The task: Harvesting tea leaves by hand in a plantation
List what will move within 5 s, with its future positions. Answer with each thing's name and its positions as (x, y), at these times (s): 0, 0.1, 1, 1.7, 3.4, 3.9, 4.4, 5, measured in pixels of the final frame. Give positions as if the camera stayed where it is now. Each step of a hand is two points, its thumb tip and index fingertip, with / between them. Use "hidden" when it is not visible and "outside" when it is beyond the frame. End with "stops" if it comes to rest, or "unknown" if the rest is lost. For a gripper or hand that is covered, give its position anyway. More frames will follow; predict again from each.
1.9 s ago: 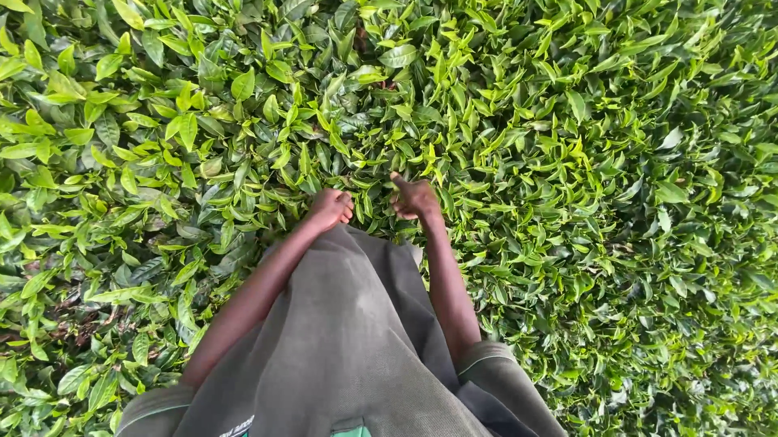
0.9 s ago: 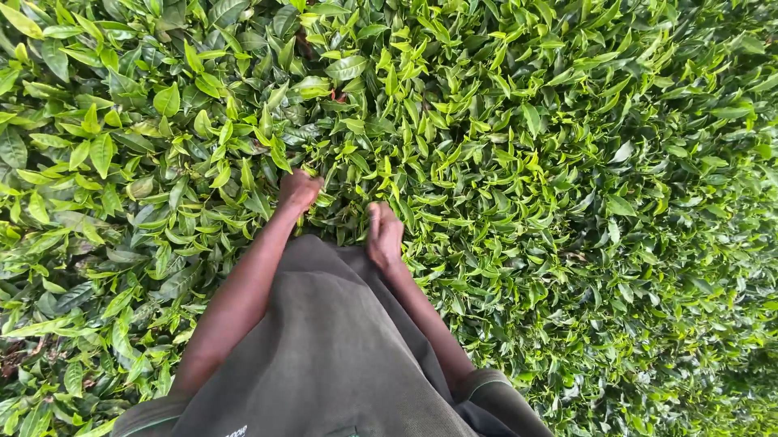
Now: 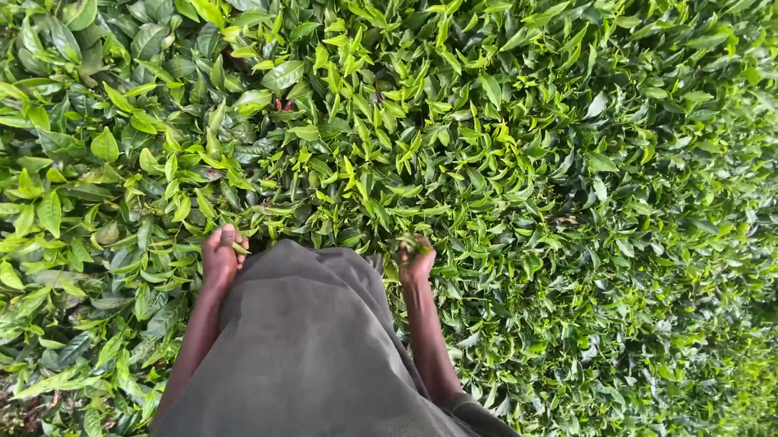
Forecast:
bunch of plucked green tea shoots: (410, 246) (416, 235) (407, 202) (451, 210) (503, 172) (496, 147) (473, 161) (476, 174)
small bunch of plucked green tea shoots: (237, 248) (239, 244) (232, 250) (214, 251) (207, 302) (210, 306) (215, 312) hidden
left hand: (231, 224)/(243, 239) (231, 223)/(242, 238) (229, 229)/(238, 249) (208, 227)/(219, 246) (199, 276)/(211, 293) (196, 287)/(207, 293) (204, 288)/(219, 299) (208, 299)/(224, 312)
right hand: (425, 237)/(418, 231) (426, 232)/(420, 228) (420, 200)/(406, 207) (459, 193)/(451, 207) (511, 151)/(501, 162) (508, 131)/(499, 144) (482, 144)/(474, 154) (485, 153)/(475, 163)

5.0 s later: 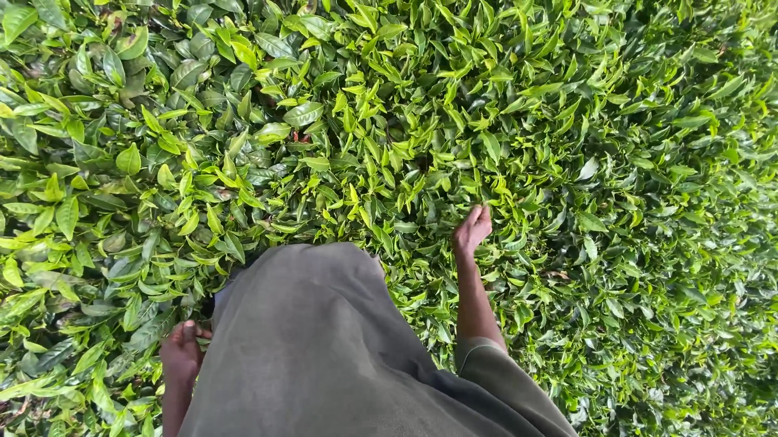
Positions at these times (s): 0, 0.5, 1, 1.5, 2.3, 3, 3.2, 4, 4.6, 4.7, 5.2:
bunch of plucked green tea shoots: (469, 220) (456, 197) (437, 211) (428, 191) (291, 182) (290, 40) (293, 59) (207, 154) (179, 144) (201, 158) (229, 109)
small bunch of plucked green tea shoots: hidden hidden hidden hidden hidden hidden hidden (232, 312) (235, 310) (235, 311) (191, 282)
left hand: (191, 315)/(205, 330) (192, 318)/(208, 331) (205, 327)/(219, 341) (215, 327)/(231, 338) (233, 334)/(249, 339) (232, 333)/(248, 338) (221, 338)/(240, 341) (214, 303)/(233, 307) (217, 300)/(235, 305) (218, 300)/(235, 305) (167, 272)/(187, 269)
right hand: (478, 200)/(469, 209) (451, 184)/(461, 185) (447, 196)/(437, 201) (416, 177)/(418, 187) (269, 171)/(280, 179) (277, 35)/(286, 39) (282, 70)/(298, 68) (179, 133)/(204, 148) (168, 144)/(178, 150) (173, 134)/(186, 143) (220, 109)/(222, 113)

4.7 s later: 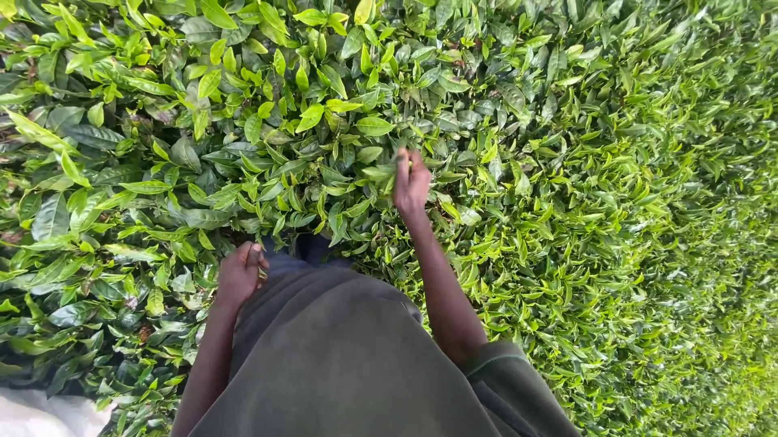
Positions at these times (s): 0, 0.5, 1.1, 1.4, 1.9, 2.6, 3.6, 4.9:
bunch of plucked green tea shoots: (394, 175) (419, 155) (402, 176) (346, 106) (339, 91) (309, 77) (291, 81) (276, 89)
small bunch of plucked green tea shoots: (261, 268) (278, 225) (338, 132) (298, 205) (256, 135) (229, 176) (210, 86) (197, 143)
left hand: (260, 247)/(266, 264) (273, 201)/(285, 213) (333, 101)/(344, 114) (286, 180)/(300, 197) (249, 118)/(260, 137) (221, 149)/(234, 157) (206, 64)/(209, 59) (187, 125)/(200, 118)
right hand: (404, 149)/(397, 156) (415, 148)/(412, 149) (415, 155)/(404, 161) (333, 90)/(335, 104) (326, 65)/(331, 86) (305, 41)/(302, 60) (272, 59)/(284, 89) (259, 74)/(264, 86)

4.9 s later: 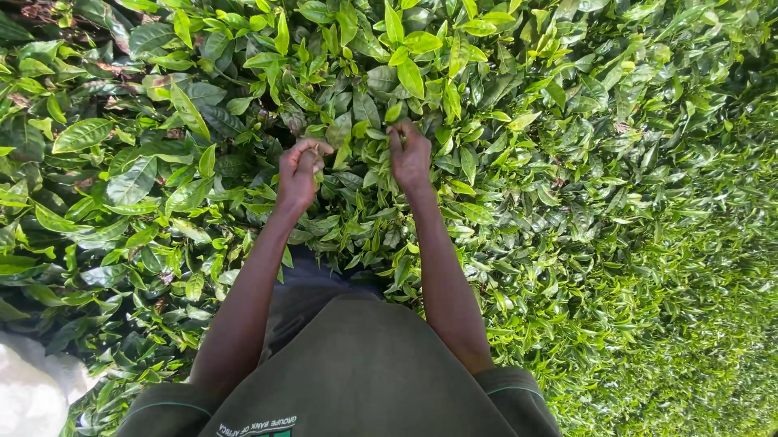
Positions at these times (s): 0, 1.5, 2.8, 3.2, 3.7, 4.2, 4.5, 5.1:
bunch of plucked green tea shoots: (400, 146) (429, 213) (399, 254) (397, 261) stops
small bunch of plucked green tea shoots: (317, 171) (355, 164) (355, 158) (359, 156) (338, 145) (324, 139) (320, 142) (348, 161)
left hand: (315, 151)/(330, 151) (353, 143)/(361, 153) (344, 136)/(364, 143) (358, 141)/(361, 142) (343, 124)/(343, 129) (312, 104)/(320, 120) (324, 114)/(328, 120) (359, 148)/(352, 149)
right hand: (392, 128)/(389, 137) (444, 191)/(434, 196) (395, 245)/(399, 243) (393, 247)/(396, 245) (392, 249)/(395, 246) (388, 251)/(391, 247) (390, 245)/(393, 243) (385, 250)/(389, 247)

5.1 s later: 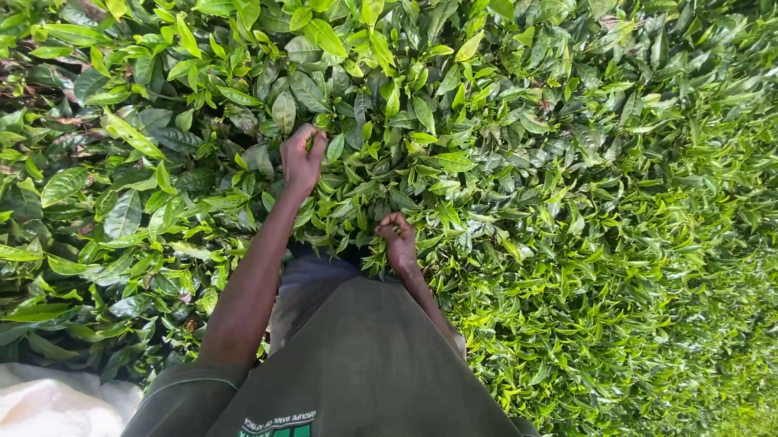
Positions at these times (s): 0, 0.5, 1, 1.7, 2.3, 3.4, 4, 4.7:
bunch of plucked green tea shoots: (387, 235) (376, 209) (384, 208) (396, 180) (420, 235) (435, 252) (425, 230) (439, 257)
small bunch of plucked green tea shoots: (314, 148) (325, 171) (334, 158) (337, 174) hidden (355, 141) (372, 222) (367, 243)
left hand: (319, 131)/(315, 135) (321, 152)/(330, 152) (338, 133)/(341, 143) (363, 160)/(360, 151) (384, 128)/(377, 137) (376, 116)/(359, 120) (379, 198)/(383, 206) (376, 228)/(372, 233)
right hand: (377, 227)/(380, 223) (374, 190)/(375, 174) (389, 180)/(379, 186) (402, 150)/(411, 143) (418, 215)/(410, 201) (447, 233)/(439, 228) (423, 209)/(422, 223) (437, 230)/(425, 237)

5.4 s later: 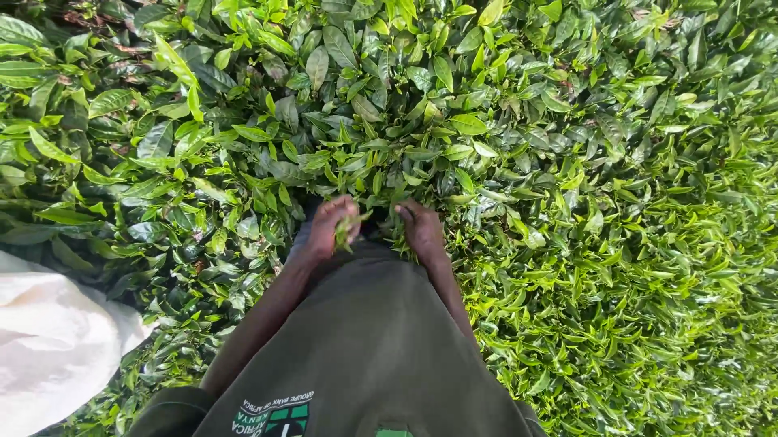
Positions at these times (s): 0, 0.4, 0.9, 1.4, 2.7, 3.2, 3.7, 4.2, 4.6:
bunch of plucked green tea shoots: (404, 232) (390, 205) (364, 165) (385, 191) (363, 210) (309, 204) (305, 189) (302, 178) (296, 167)
small bunch of plucked green tea shoots: (344, 229) (339, 176) (307, 232) (313, 215) (273, 208) (286, 209) (273, 207) (305, 206) (249, 181)
left hand: (351, 205)/(355, 211) (336, 147)/(342, 149) (310, 208)/(317, 213) (315, 201)/(324, 195) (262, 183)/(274, 192) (278, 192)/(288, 190) (284, 194)/(281, 188) (297, 187)/(304, 186) (239, 157)/(252, 156)
right hand: (392, 206)/(391, 205) (385, 179)/(380, 175) (356, 144)/(363, 149) (384, 175)/(383, 177) (360, 177)/(361, 188) (298, 170)/(307, 173) (296, 151)/(295, 148) (293, 136)/(292, 135) (278, 136)/(286, 144)

